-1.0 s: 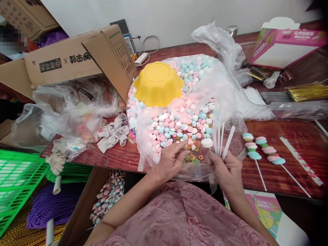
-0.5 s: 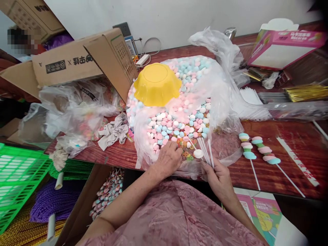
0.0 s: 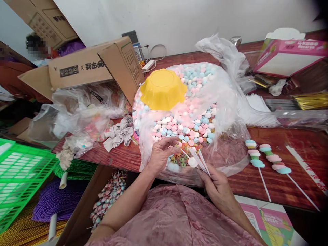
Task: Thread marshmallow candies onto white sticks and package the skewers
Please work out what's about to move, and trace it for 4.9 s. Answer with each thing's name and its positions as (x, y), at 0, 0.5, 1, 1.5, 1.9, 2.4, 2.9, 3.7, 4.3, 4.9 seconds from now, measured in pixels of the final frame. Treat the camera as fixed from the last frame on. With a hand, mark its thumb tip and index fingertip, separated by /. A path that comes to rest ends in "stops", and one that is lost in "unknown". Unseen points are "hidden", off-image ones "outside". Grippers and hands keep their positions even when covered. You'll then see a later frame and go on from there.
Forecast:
bunch of white sticks: (201, 162) (201, 161) (205, 158) (213, 156) (213, 157) (207, 154) (214, 149) (219, 174) (201, 162) (206, 161)
stick with white marshmallow: (193, 162) (192, 162) (197, 164) (208, 160) (208, 159) (200, 158) (203, 154) (203, 164) (197, 165) (197, 164)
green ring candy: (179, 144) (185, 151) (195, 159) (206, 155) (206, 155) (198, 153) (203, 148) (203, 162) (195, 161) (194, 160)
pale pink marshmallow: hidden hidden hidden hidden hidden (181, 141) (194, 156) (191, 162) (179, 145) (180, 146)
left hand: (181, 149)/(177, 139) (185, 156)/(186, 144) (202, 160)/(195, 141) (190, 141)/(192, 142) (187, 141)/(188, 142) (186, 144)/(180, 146) (199, 162)/(193, 160) (194, 160)/(197, 158) (184, 151)/(178, 142) (182, 149)/(186, 145)
right hand: (199, 171)/(195, 171) (198, 171)/(192, 169) (200, 168)/(197, 172) (212, 166)/(207, 166) (212, 166)/(208, 165) (202, 163)/(198, 162) (198, 160)/(205, 172) (199, 166)/(197, 166) (198, 171)/(190, 167) (202, 172)/(195, 166)

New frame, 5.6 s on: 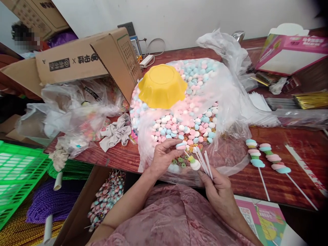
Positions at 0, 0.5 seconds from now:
pale pink marshmallow: (181, 146) (188, 151)
left hand: (185, 152)/(182, 143) (193, 159)/(193, 152)

